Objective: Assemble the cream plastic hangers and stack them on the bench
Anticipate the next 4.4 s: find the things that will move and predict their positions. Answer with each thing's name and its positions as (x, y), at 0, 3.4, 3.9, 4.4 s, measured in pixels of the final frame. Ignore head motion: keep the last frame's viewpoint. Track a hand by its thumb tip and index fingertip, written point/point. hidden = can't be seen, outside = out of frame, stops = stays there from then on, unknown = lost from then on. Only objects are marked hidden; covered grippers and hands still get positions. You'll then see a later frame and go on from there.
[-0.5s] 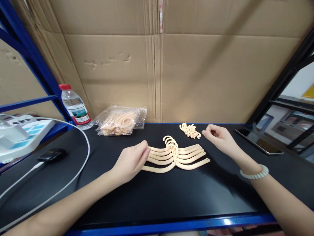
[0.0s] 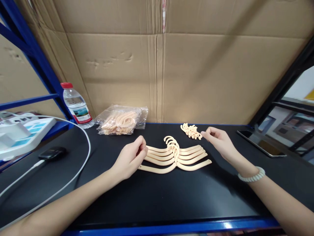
left hand: (146, 148)/(141, 153) (137, 146)/(132, 151) (137, 146)/(132, 151) (134, 150)/(130, 151)
right hand: (200, 131)/(210, 140) (269, 148)/(270, 137) (286, 142)/(284, 141) (283, 142)/(280, 143)

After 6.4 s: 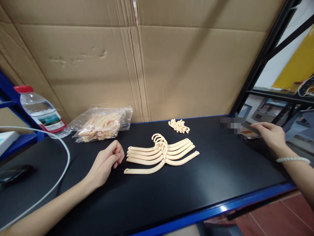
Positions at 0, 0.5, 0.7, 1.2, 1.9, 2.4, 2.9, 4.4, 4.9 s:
cream plastic hanger: (165, 161) (165, 161) (165, 161) (165, 161) (165, 161) (165, 161) (165, 161) (150, 132) (156, 127)
cream hanger extension piece: hidden hidden hidden hidden (185, 126) (190, 119) (188, 125) (182, 129) (180, 125)
left hand: (119, 155)/(115, 157) (121, 156)/(117, 159) (120, 158)/(116, 160) (122, 157)/(117, 159) (130, 162)/(128, 161) (142, 178)/(140, 175) (142, 174)/(141, 176) (129, 150)/(127, 148) (135, 147)/(128, 130)
right hand: (255, 126)/(252, 128) (220, 131)/(220, 133) (207, 133)/(207, 135) (187, 123)/(186, 125) (182, 126)/(186, 129) (192, 115)/(197, 118) (190, 126)/(188, 123) (180, 141)/(179, 141) (177, 137)/(180, 139)

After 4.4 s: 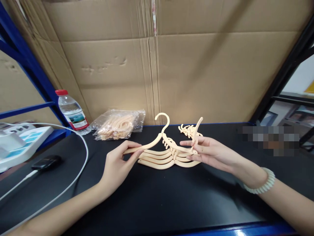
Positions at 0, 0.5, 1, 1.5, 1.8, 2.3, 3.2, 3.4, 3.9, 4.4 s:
cream plastic hanger: (162, 135) (168, 130) (156, 145) (145, 144) (144, 145) (147, 148) (147, 147) (146, 144) (144, 145) (158, 138)
cream hanger extension piece: (196, 134) (194, 130) (186, 143) (196, 143) (193, 145) (192, 145) (200, 144) (200, 144) (205, 147) (211, 134)
left hand: (142, 151)/(140, 149) (148, 149)/(142, 131) (170, 156)/(173, 152) (162, 152)/(163, 149) (163, 153)/(163, 149) (167, 156)/(166, 153) (167, 156)/(166, 154) (164, 154)/(165, 154) (163, 153)/(164, 153) (144, 139)/(143, 137)
right hand: (194, 147)/(193, 147) (190, 142)/(193, 145) (179, 158)/(184, 160) (186, 150)/(189, 150) (187, 149)/(187, 153) (186, 150)/(187, 156) (186, 153)/(190, 154) (186, 152)/(187, 156) (183, 158)/(191, 157) (195, 144)/(200, 143)

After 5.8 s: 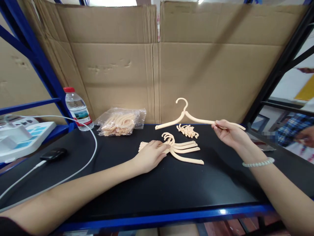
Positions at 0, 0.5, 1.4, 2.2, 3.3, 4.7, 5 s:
cream plastic hanger: (184, 113) (185, 112) (167, 140) (163, 161) (165, 155) stops
cream plastic hanger: (171, 150) (166, 139) (166, 140) (166, 140) (166, 140) (166, 140) (167, 137)
bunch of cream plastic hangers: (171, 146) (167, 136) stops
cream hanger extension piece: (230, 125) (230, 124) (214, 139) (210, 156) (210, 153) (202, 150) (202, 150)
left hand: (165, 153)/(170, 148) (161, 141)/(166, 137) (149, 149)/(150, 148) (138, 165)/(139, 164) (137, 155)/(138, 155) (148, 142)/(152, 136) (144, 141)/(147, 137)
right hand: (214, 122)/(221, 123) (215, 121)/(221, 122) (201, 139)/(205, 140) (214, 156)/(211, 155) (214, 151)/(209, 150) (196, 128)/(193, 129) (189, 137)/(189, 140)

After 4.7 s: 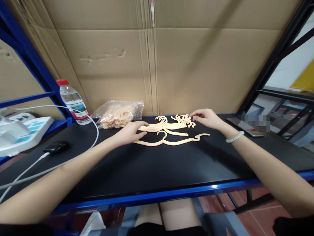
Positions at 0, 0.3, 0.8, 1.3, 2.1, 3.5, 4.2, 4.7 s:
cream plastic hanger: (164, 129) (164, 128) (164, 128) (163, 127) (152, 125) (151, 127) (148, 125) (146, 123)
cream hanger extension piece: hidden hidden hidden hidden hidden hidden (188, 115) (184, 127)
left hand: (147, 133)/(150, 127) (143, 132)/(145, 128) (144, 131)/(146, 131) (143, 127)/(144, 128) (158, 131)/(159, 127) (159, 135)/(160, 132) (156, 132)/(157, 132) (153, 130)/(155, 128)
right hand: (193, 118)/(190, 120) (186, 127)/(186, 130) (180, 135)/(180, 135) (182, 130)/(183, 132) (175, 137)/(180, 136) unknown

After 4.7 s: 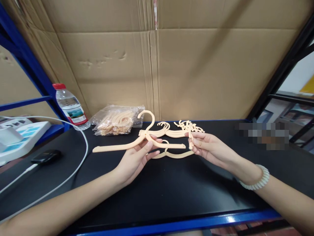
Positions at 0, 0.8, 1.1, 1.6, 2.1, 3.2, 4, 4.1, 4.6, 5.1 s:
cream plastic hanger: (146, 134) (146, 141) (146, 144) (147, 146) (146, 146) (145, 142) (155, 140) (162, 138) (164, 147) (165, 153)
cream hanger extension piece: (190, 138) (193, 140) (192, 141) (192, 141) (195, 138) (205, 139) (206, 131) (209, 128) (206, 137) (209, 144)
left hand: (154, 141)/(156, 138) (159, 149)/(159, 144) (161, 151)/(160, 146) (161, 153)/(160, 147) (162, 153)/(160, 148) (159, 149)/(157, 148) (148, 139)/(149, 137) (147, 138)/(147, 136) (143, 147)/(143, 145) (144, 159)/(146, 161)
right hand: (191, 141)/(186, 137) (190, 146)/(192, 149) (189, 147)/(193, 150) (188, 148)/(193, 150) (188, 149)/(194, 151) (191, 142)/(195, 147) (207, 128)/(208, 131) (211, 125)/(212, 128) (206, 133)/(208, 136) (210, 145)/(214, 146)

